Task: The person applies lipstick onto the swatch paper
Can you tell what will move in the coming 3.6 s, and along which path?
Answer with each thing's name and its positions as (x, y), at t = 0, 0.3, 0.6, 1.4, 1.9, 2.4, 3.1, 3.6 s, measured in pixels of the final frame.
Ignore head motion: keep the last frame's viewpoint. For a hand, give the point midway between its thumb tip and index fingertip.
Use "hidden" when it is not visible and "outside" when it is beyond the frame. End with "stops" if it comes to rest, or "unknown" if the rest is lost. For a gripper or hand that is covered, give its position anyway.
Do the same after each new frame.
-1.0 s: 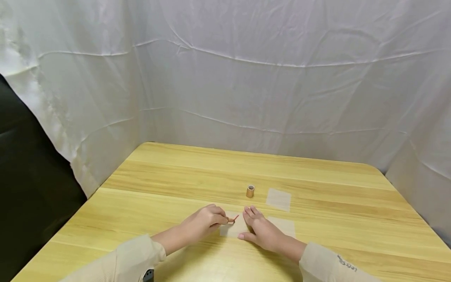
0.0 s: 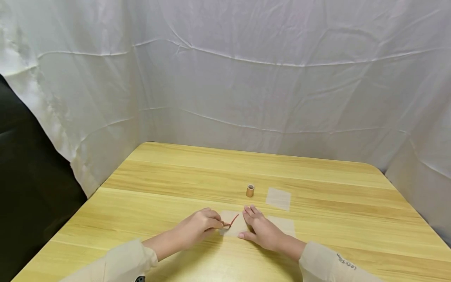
gold tube of red lipstick: (223, 225) (222, 226) (220, 227) (218, 220) (219, 219) (220, 220) (221, 216) (225, 215)
left hand: (221, 230) (220, 231) (218, 231) (217, 223) (220, 221) (220, 222) (221, 216) (226, 217)

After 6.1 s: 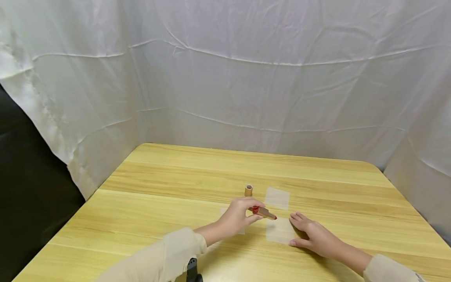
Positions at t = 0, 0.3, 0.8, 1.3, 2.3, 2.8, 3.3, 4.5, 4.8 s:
gold tube of red lipstick: (264, 212) (270, 213) (273, 215) (276, 216) (281, 219) (282, 221) (282, 221) (277, 226) (275, 228)
left hand: (265, 213) (272, 213) (274, 215) (278, 215) (283, 220) (284, 222) (283, 223) (278, 227) (276, 229)

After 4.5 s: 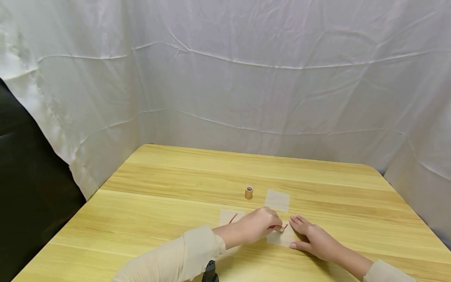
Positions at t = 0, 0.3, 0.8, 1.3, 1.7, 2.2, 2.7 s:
gold tube of red lipstick: (278, 228) (276, 230) (274, 233) (270, 235) (267, 236) (263, 233) (263, 220)
left hand: (278, 229) (276, 231) (274, 235) (272, 238) (270, 237) (265, 234) (263, 222)

